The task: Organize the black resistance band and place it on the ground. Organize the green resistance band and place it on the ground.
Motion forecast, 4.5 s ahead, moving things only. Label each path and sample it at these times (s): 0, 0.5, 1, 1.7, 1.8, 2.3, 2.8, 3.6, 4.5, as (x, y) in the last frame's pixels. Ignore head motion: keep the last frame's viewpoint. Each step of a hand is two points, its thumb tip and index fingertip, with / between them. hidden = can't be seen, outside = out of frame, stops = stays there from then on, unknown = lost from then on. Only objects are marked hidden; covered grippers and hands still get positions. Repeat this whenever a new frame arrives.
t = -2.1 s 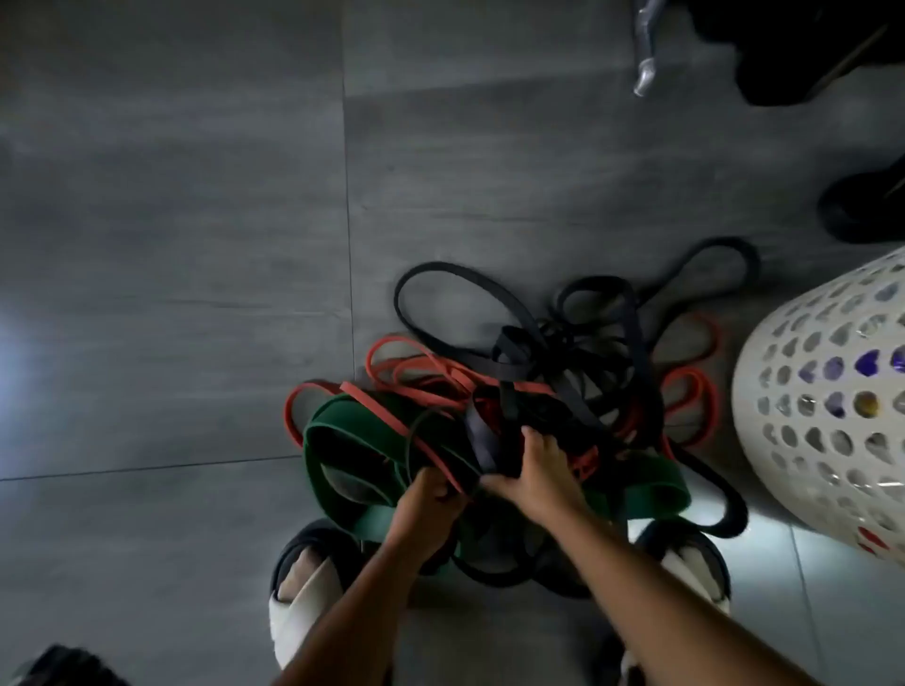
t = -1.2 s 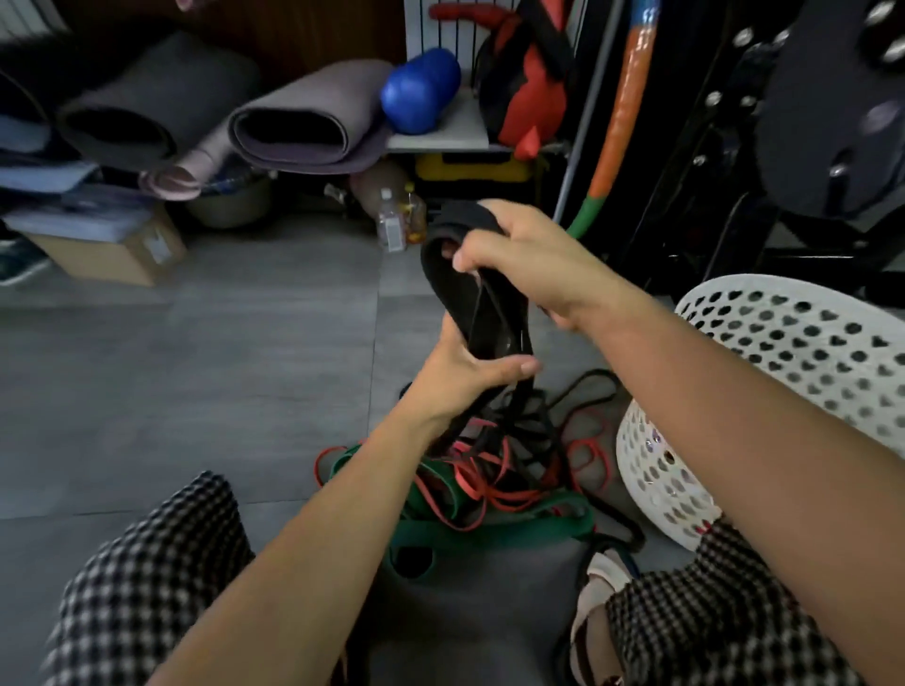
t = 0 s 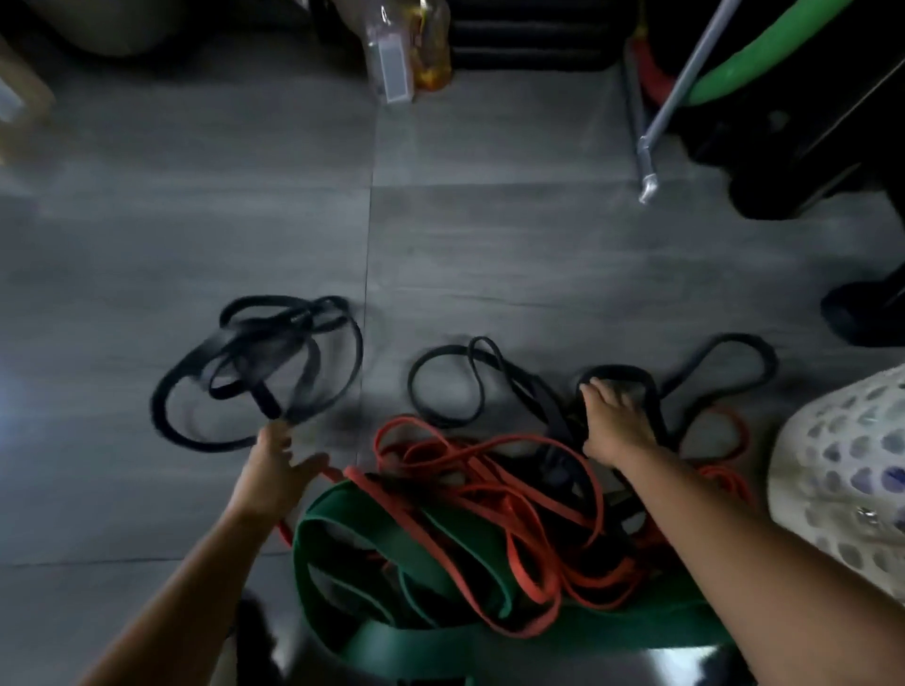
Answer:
black resistance band: (262, 365) (266, 384) (266, 384) (266, 384) hidden hidden hidden hidden hidden
bunch of black resistance bands: (580, 410) (614, 454) (902, 552) (122, 255) (8, 211) (231, 397) stops
left hand: (315, 466)/(291, 439) (363, 507)/(347, 490) outside/(370, 556) unknown
right hand: (589, 438)/(586, 380) (637, 490)/(601, 459) outside unknown

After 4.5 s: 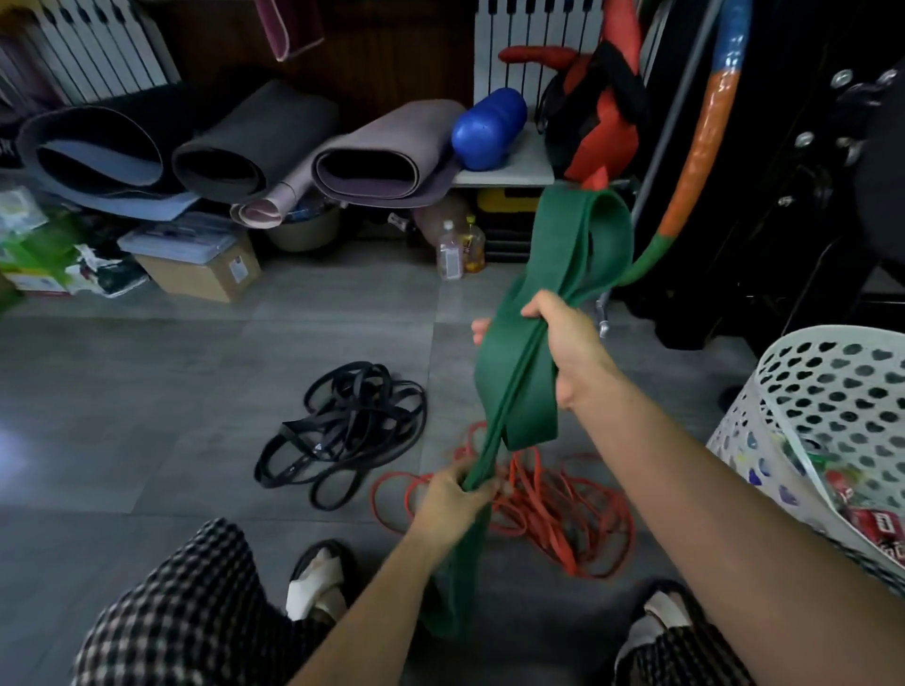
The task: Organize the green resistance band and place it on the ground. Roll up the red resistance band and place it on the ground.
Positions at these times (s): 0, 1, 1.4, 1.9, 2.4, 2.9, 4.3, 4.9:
red resistance band: (544, 509) (544, 509) (544, 509) (513, 520) (471, 536) (470, 457) (493, 382) (498, 374)
left hand: (504, 488)/(499, 469) (464, 470)/(453, 464) (454, 525)/(445, 524) unknown
right hand: (517, 315)/(495, 324) (543, 351)/(538, 349) (528, 450)/(547, 460) unknown

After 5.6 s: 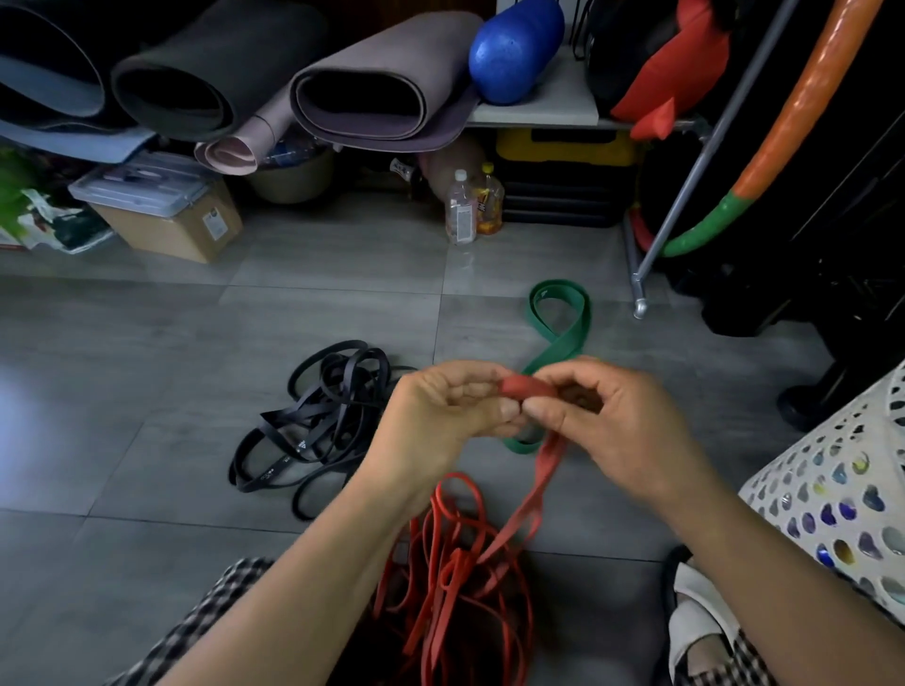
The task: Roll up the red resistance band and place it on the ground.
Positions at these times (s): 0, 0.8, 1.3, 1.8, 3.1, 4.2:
red resistance band: (527, 399) (525, 353) (523, 378) (552, 424) (533, 381) (533, 380)
left hand: (521, 413)/(530, 381) (517, 366)/(519, 342) (511, 386)/(527, 353) (540, 434)/(554, 392) (516, 391)/(519, 362) (518, 385)/(528, 357)
right hand: (513, 410)/(514, 389) (521, 373)/(512, 354) (511, 391)/(514, 381) (554, 440)/(530, 401) (525, 391)/(525, 369) (532, 393)/(522, 368)

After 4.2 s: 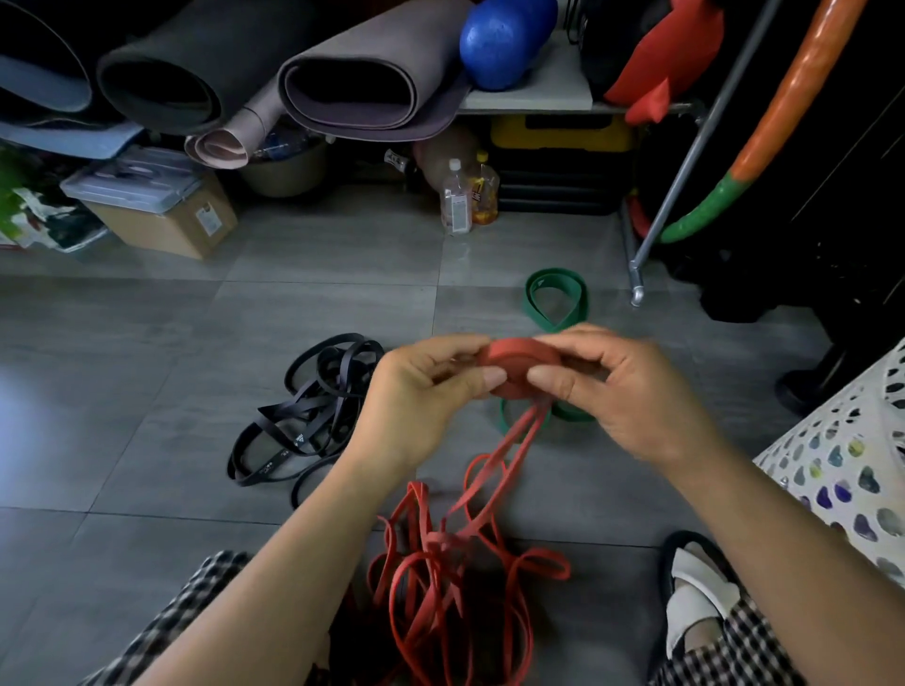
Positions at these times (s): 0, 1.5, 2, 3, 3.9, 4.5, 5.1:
red resistance band: (519, 366) (521, 373) (531, 364) (517, 333) (519, 370) (527, 355) (512, 370)
left hand: (504, 372)/(513, 344) (508, 381)/(521, 334) (511, 368)/(512, 324) (489, 342)/(497, 328) (502, 365)/(512, 335) (502, 355)/(505, 331) (498, 374)/(500, 326)
right hand: (517, 379)/(507, 355) (540, 373)/(537, 363) (535, 358)/(528, 351) (546, 342)/(544, 319) (538, 361)/(524, 325) (556, 345)/(541, 309) (534, 360)/(522, 331)

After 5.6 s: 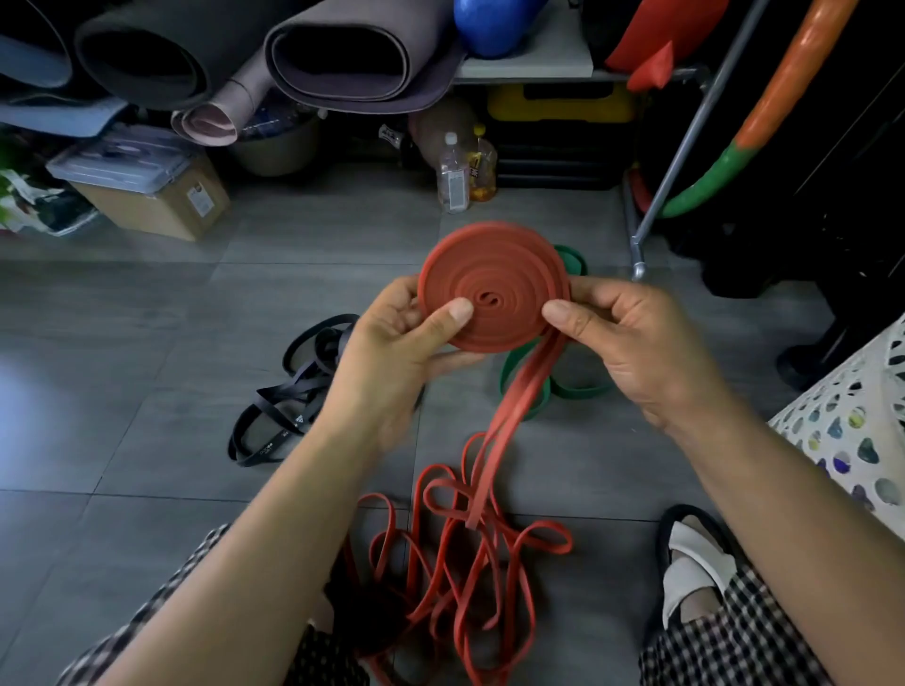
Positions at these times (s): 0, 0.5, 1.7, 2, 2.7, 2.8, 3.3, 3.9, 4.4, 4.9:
red resistance band: (492, 289) (498, 311) (483, 345) (478, 385) (388, 339) (390, 337) (452, 388) (464, 399) (464, 367) (483, 351)
left hand: (469, 305)/(461, 272) (459, 303)/(462, 289) (478, 330)/(465, 276) (498, 336)/(498, 332) (377, 274)/(382, 277) (382, 273)/(384, 274) (485, 357)/(480, 352) (494, 360)/(488, 356) (453, 304)/(459, 312) (446, 311)/(467, 318)
right hand: (536, 304)/(527, 287) (537, 315)/(541, 291) (519, 330)/(508, 313) (518, 370)/(496, 340) (655, 326)/(659, 328) (659, 359)/(658, 356) (477, 390)/(460, 330) (508, 389)/(490, 361) (511, 345)/(495, 345) (524, 338)/(503, 341)

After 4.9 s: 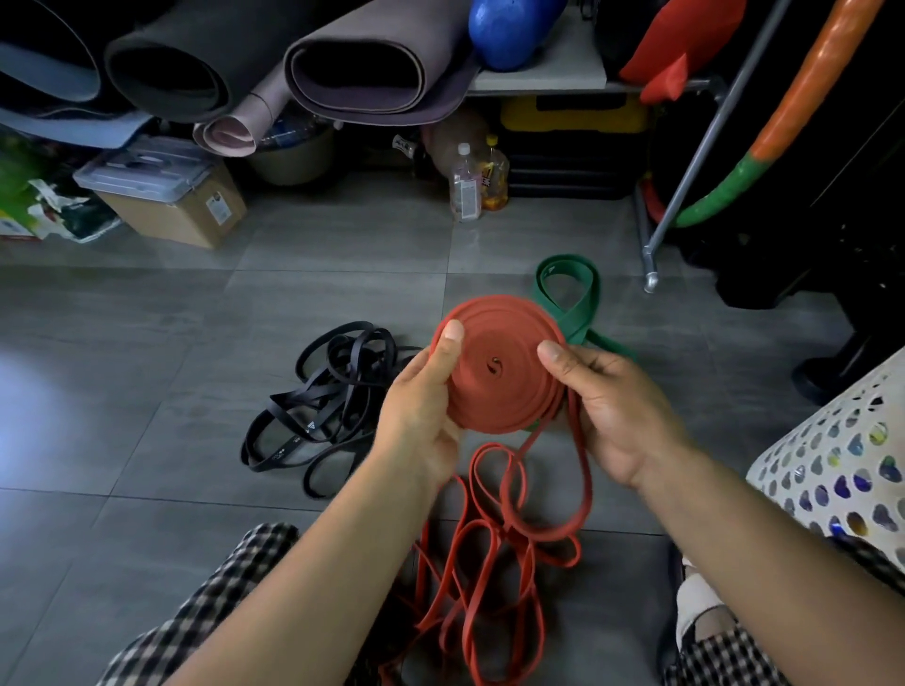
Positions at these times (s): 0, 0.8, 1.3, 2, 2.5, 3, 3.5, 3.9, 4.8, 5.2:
red resistance band: (498, 364) (517, 379) (593, 468) (622, 518) (637, 523) stops
red resistance band: (478, 573) (478, 573) (478, 573) (478, 573) (478, 573) (478, 573) (501, 458) (478, 454) (529, 453) (508, 427)
left hand: (461, 323)/(481, 330) (468, 331)/(484, 345) (559, 476)/(564, 483) (591, 510)/(587, 493) (611, 542)/(607, 497) (591, 527)/(590, 506) (498, 496)/(498, 497) (487, 471)/(488, 464) (472, 370)/(473, 395) (456, 350)/(460, 374)
right hand: (539, 351)/(517, 353) (568, 346)/(546, 351) (627, 429)/(619, 429) (649, 497)/(652, 503) (669, 505)/(677, 506) (660, 490)/(671, 473) (494, 494)/(497, 500) (490, 447)/(492, 448) (538, 413)/(527, 406) (513, 397)/(511, 400)

